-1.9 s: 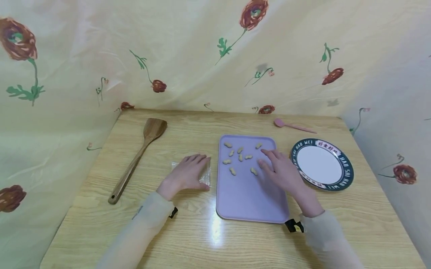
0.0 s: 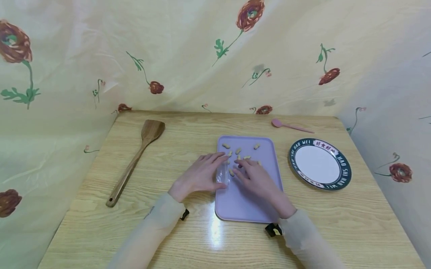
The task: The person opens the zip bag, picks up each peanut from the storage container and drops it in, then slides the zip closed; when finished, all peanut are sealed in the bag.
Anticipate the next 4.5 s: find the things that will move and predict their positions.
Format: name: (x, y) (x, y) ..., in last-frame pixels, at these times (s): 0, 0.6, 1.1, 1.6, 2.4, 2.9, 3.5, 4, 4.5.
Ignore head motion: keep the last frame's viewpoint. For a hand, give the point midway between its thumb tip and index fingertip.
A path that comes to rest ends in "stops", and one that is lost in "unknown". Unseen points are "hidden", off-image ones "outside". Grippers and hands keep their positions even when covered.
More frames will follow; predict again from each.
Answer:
right hand: (241, 166) (235, 170) (235, 170) (236, 169) (235, 170) (234, 173) (232, 171) stops

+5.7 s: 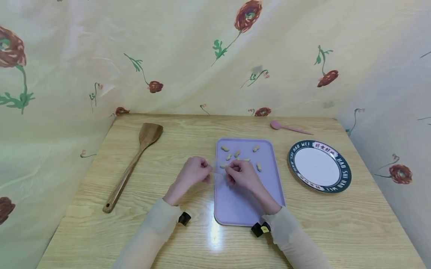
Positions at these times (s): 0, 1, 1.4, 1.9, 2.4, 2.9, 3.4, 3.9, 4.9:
left hand: (217, 171) (212, 174) (219, 171) (225, 168) (228, 171) (225, 171) (222, 171) stops
right hand: (234, 171) (233, 171) (233, 170) (232, 170) (231, 170) (231, 172) (246, 164) (265, 167) (262, 166)

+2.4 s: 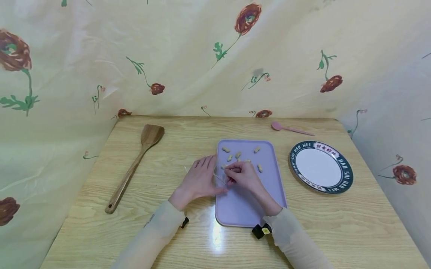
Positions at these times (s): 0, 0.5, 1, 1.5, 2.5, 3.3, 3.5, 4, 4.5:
peanut in shell: (260, 168) (260, 168) (260, 168) (260, 168) (258, 166) (226, 169) (223, 172) hidden hidden
right hand: (232, 171) (232, 173) (247, 165) (266, 168) (264, 167) (232, 171) (230, 173) stops

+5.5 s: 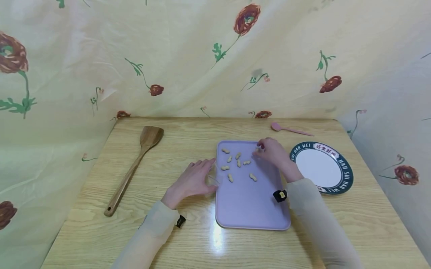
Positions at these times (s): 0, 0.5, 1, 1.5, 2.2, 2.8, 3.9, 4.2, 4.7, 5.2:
peanut in shell: (257, 149) (257, 150) (257, 151) (244, 155) (223, 173) hidden hidden hidden hidden hidden
right hand: (262, 150) (262, 151) (263, 152) (250, 156) (228, 174) (227, 177) (248, 164) (255, 170) (259, 178) (258, 179)

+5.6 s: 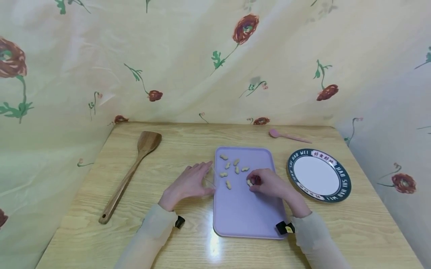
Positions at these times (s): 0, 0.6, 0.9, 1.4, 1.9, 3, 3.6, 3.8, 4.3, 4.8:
peanut in shell: (249, 182) (244, 175) (236, 170) (220, 171) (217, 174) hidden hidden hidden hidden hidden
right hand: (256, 185) (250, 177) (242, 173) (226, 173) (222, 177) (232, 169) (252, 168) stops

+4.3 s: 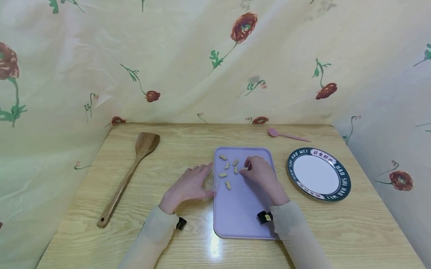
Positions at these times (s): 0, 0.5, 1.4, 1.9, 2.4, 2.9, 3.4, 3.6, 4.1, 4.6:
peanut in shell: (245, 169) (246, 166) (221, 173) (217, 179) hidden hidden hidden hidden hidden hidden
right hand: (249, 170) (251, 168) (228, 175) (223, 180) (223, 181) (228, 174) (241, 167) (242, 167) (241, 172) (241, 173)

